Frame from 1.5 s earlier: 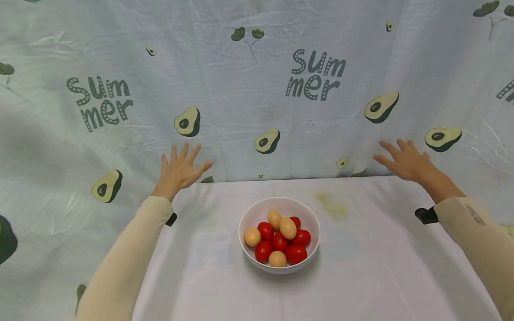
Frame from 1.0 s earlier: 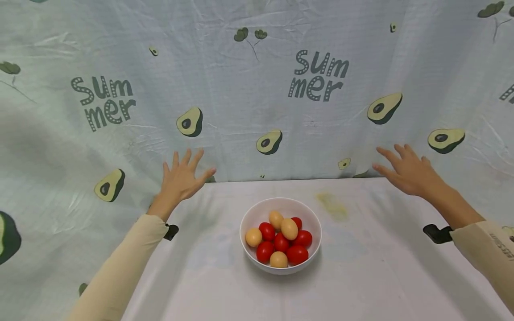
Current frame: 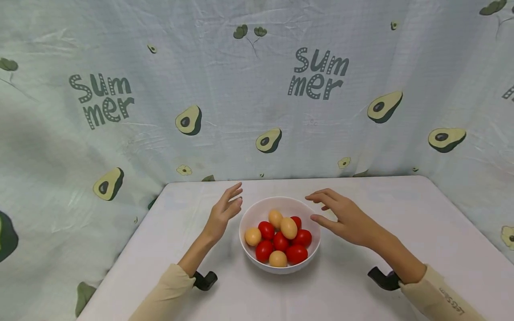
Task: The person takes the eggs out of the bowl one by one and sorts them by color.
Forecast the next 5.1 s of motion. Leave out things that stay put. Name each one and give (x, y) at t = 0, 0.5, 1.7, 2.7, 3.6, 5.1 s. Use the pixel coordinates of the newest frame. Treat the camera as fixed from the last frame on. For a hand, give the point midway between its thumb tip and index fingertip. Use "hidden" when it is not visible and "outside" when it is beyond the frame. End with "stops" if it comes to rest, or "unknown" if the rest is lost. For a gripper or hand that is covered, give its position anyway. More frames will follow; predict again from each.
tan egg: (288, 228) (288, 228) (288, 229) (313, 205) (342, 194) (348, 207)
left hand: (239, 192) (259, 199) stops
right hand: (306, 210) (285, 221) (280, 232) (304, 208) (334, 198) (341, 208)

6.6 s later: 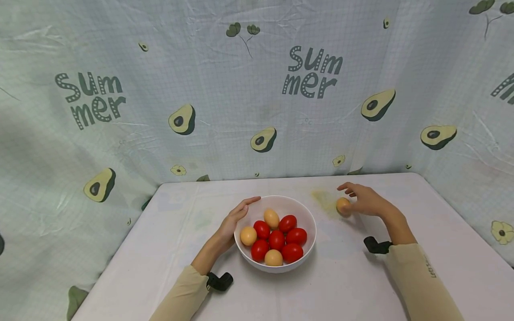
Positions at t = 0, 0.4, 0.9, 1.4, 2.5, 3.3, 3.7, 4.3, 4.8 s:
tan egg: (273, 258) (273, 258) (273, 258) (273, 258) (273, 258) (273, 258) (273, 255) (274, 243) (278, 230)
right hand: (335, 200) (328, 190) (307, 194) (276, 217) (270, 259) (269, 259) (269, 256) (270, 244) (272, 231)

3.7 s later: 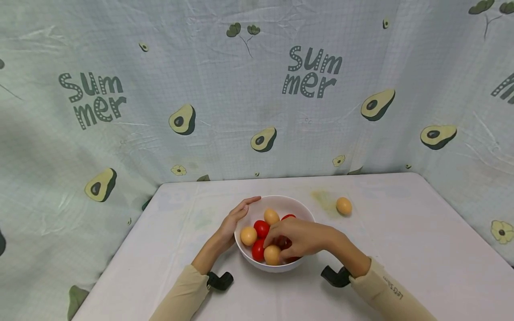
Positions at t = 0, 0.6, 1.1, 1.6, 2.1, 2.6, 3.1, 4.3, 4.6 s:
tan egg: (272, 255) (274, 242) (278, 230) (285, 217) (295, 206) (314, 192) (332, 185) (363, 188) (364, 193)
right hand: (268, 256) (269, 243) (272, 230) (277, 220) (287, 210) (304, 196) (322, 188) (354, 187) (355, 192)

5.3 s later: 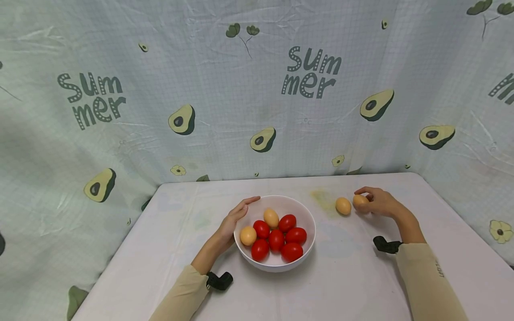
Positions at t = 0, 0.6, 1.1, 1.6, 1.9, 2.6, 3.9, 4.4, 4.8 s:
tan egg: (248, 235) (248, 235) (248, 235) (248, 235) (248, 235) (248, 235) (255, 249) stops
right hand: (352, 202) (354, 204) (355, 201) (345, 185) (325, 180) (268, 203) (250, 246) stops

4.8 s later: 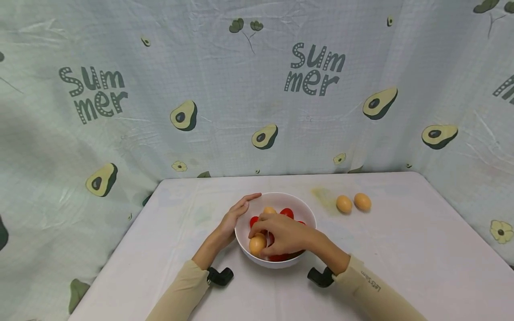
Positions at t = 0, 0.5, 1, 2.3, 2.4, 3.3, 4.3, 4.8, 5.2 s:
tan egg: (257, 245) (263, 235) (270, 221) (317, 191) (321, 189) (357, 179) (387, 189) (385, 199) (383, 200)
right hand: (252, 247) (258, 237) (259, 220) (308, 193) (311, 191) (346, 179) (378, 186) (381, 194) (378, 195)

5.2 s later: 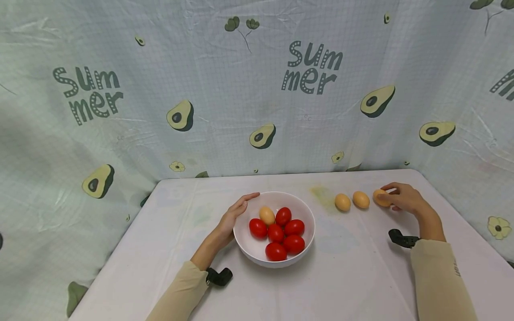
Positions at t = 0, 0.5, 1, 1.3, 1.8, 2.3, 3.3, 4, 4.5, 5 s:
right hand: (376, 193) (375, 194) (376, 192) (379, 187) (361, 170) (331, 165) (274, 198) (263, 209) (262, 209) (258, 213)

